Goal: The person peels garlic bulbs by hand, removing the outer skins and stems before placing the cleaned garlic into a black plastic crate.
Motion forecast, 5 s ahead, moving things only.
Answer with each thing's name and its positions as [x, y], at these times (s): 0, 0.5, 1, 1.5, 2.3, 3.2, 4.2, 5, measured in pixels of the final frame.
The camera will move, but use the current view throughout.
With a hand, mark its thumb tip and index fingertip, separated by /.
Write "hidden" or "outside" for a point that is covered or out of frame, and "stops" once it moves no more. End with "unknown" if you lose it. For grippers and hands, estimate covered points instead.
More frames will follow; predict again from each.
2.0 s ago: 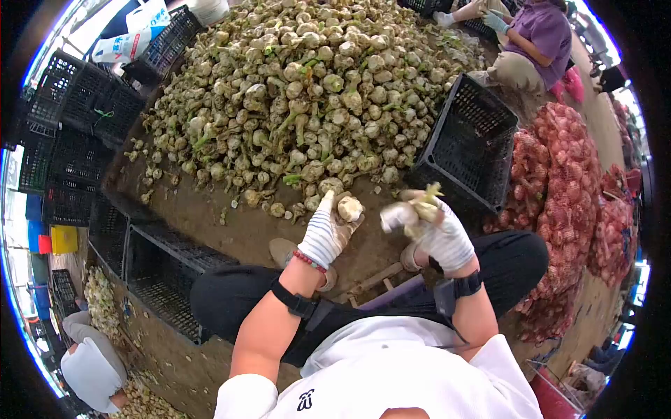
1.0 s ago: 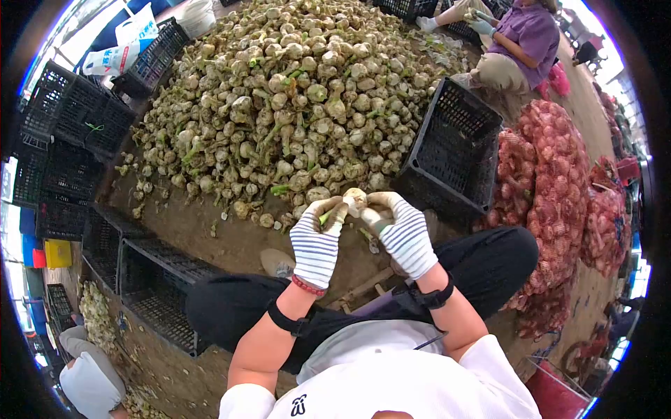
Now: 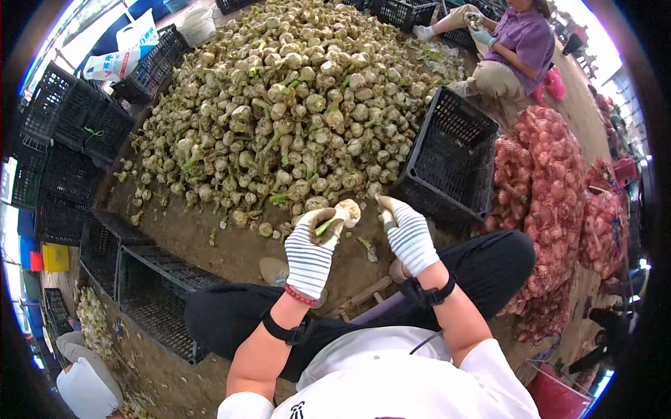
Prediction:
small garlic bulb with green stem: [347, 213] [351, 215] [357, 217] [367, 215] [362, 215] [385, 208] [365, 225] [186, 292]
left hand: [340, 224]/[334, 214] [351, 228]/[348, 218] [349, 230]/[348, 220] [358, 241]/[364, 230] [358, 248]/[368, 234] [402, 229]/[393, 195] [434, 247]/[429, 241] [177, 308]/[179, 305]
right hand: [383, 213]/[382, 201] [370, 225]/[368, 217] [388, 219]/[388, 206] [390, 221]/[391, 212] [381, 229]/[384, 218] [425, 244]/[424, 227] [404, 284]/[396, 281] [362, 261]/[356, 259]

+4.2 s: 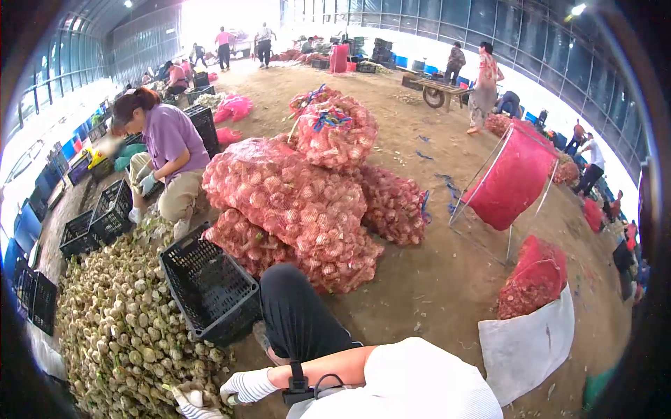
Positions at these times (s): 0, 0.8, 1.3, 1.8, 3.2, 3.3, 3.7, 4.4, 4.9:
small garlic bulb with green stem: [195, 398] outside hidden hidden hidden hidden hidden hidden hidden
right hand: [232, 401]/[231, 404] [227, 408]/[228, 410] [253, 400]/[253, 400] [220, 388]/[217, 382] [177, 411]/[178, 411] [175, 412]/[176, 412] [181, 411]/[181, 412] [192, 414]/[190, 414] [225, 384]/[229, 384]

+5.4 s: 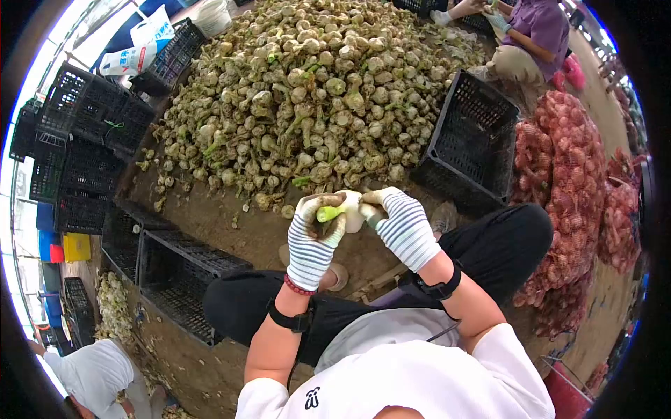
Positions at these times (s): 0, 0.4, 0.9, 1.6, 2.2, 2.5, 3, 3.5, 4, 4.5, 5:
large garlic bulb with long green stem: [349, 212] [348, 208] [329, 210] [327, 218] [322, 221] [334, 224] [336, 228] [335, 234] [346, 233] [373, 227] [416, 223]
left hand: [343, 218]/[332, 200] [338, 223]/[330, 211] [295, 215]/[281, 201] [324, 259]/[324, 253] [321, 248]/[319, 248] [313, 241]/[307, 256] [332, 270]/[327, 270] [315, 254]/[304, 274] [350, 276]/[345, 278] [347, 244]/[333, 251] [412, 242]/[399, 242]
right hand: [365, 211]/[368, 200] [374, 205]/[374, 192] [382, 212]/[374, 206] [352, 214]/[352, 210] [347, 223]/[347, 218] [368, 207]/[367, 205] [358, 221]/[359, 219] [376, 222]/[371, 218] [367, 224]/[366, 222] [405, 229]/[393, 222] [428, 219]/[425, 214]

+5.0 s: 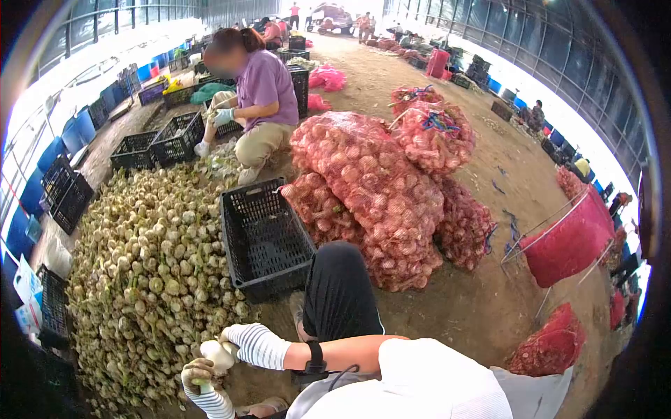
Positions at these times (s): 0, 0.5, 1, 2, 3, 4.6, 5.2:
large garlic bulb with long green stem: [217, 356] [233, 353] [219, 360] [192, 378] [198, 368] hidden outside
left hand: [214, 371]/[208, 376] [227, 368]/[214, 355] [217, 369]/[195, 353] [185, 387]/[171, 370] [197, 375]/[175, 362] unknown
right hand: [230, 345]/[228, 343] [236, 345]/[227, 346] [225, 350]/[224, 344] [204, 355]/[198, 348] [211, 361]/[209, 359] [249, 377]/[246, 379] [350, 279]/[340, 267]

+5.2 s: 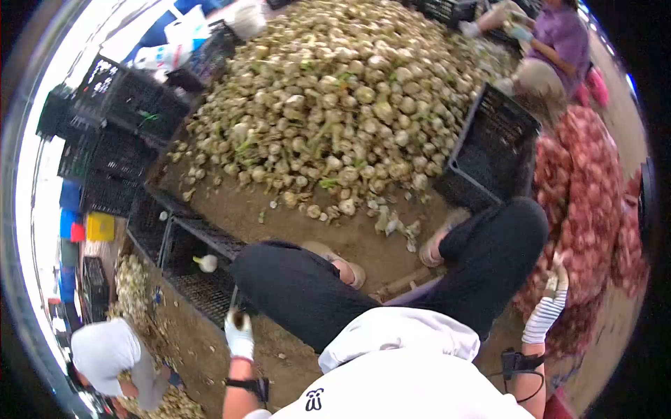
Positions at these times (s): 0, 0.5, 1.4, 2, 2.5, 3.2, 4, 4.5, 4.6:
garlic bulb with short stem: hidden hidden [380, 206] [381, 209] [378, 207] [375, 210] [374, 219] [330, 211] [247, 216]
left hand: [246, 317]/[237, 308] [220, 318]/[207, 316] [383, 199]/[368, 174] [387, 218]/[362, 188] [350, 193]/[365, 190] [361, 210]/[357, 196] [351, 222]/[348, 218] [308, 212]/[306, 206] [241, 214]/[237, 212]
right hand: [553, 277]/[556, 261] [472, 140]/[465, 123] [401, 186]/[395, 170] [387, 196]/[381, 185] [390, 200]/[382, 195] [391, 213]/[391, 194] [412, 193]/[410, 190] [369, 205]/[370, 202] [398, 192]/[396, 190]

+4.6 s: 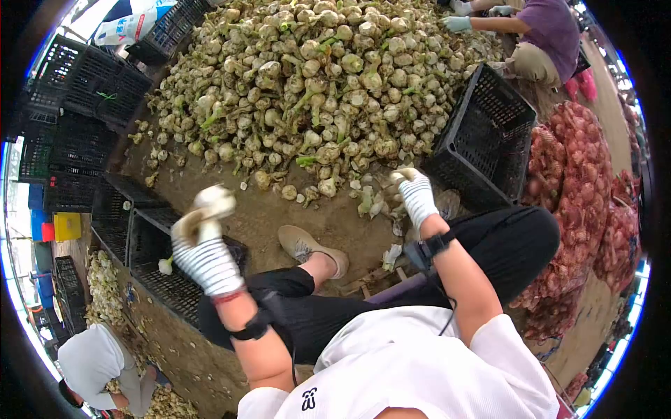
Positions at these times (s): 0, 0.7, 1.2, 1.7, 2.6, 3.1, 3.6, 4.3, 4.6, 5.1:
garlic bulb with short stem: [215, 202] [168, 247] stops
large garlic bulb with thick stem: hidden [368, 157] [361, 180] [356, 184] [356, 204] [361, 200] [352, 196] [303, 199] [304, 200] [170, 245]
left hand: [210, 214]/[204, 213] [324, 173]/[313, 160] [377, 205]/[336, 165] [375, 216]/[333, 167] [343, 203]/[336, 189] [353, 217]/[357, 199] [337, 215]/[334, 198] [289, 225]/[284, 228] [290, 227]/[284, 233] [199, 220]/[179, 202]
right hand: [394, 177]/[390, 173] [372, 154]/[373, 149] [389, 169]/[376, 157] [388, 178]/[375, 167] [402, 205]/[406, 188] [383, 199]/[381, 190] [370, 198]/[372, 191] [327, 188]/[322, 163] [346, 179]/[345, 175] [327, 195]/[326, 185]

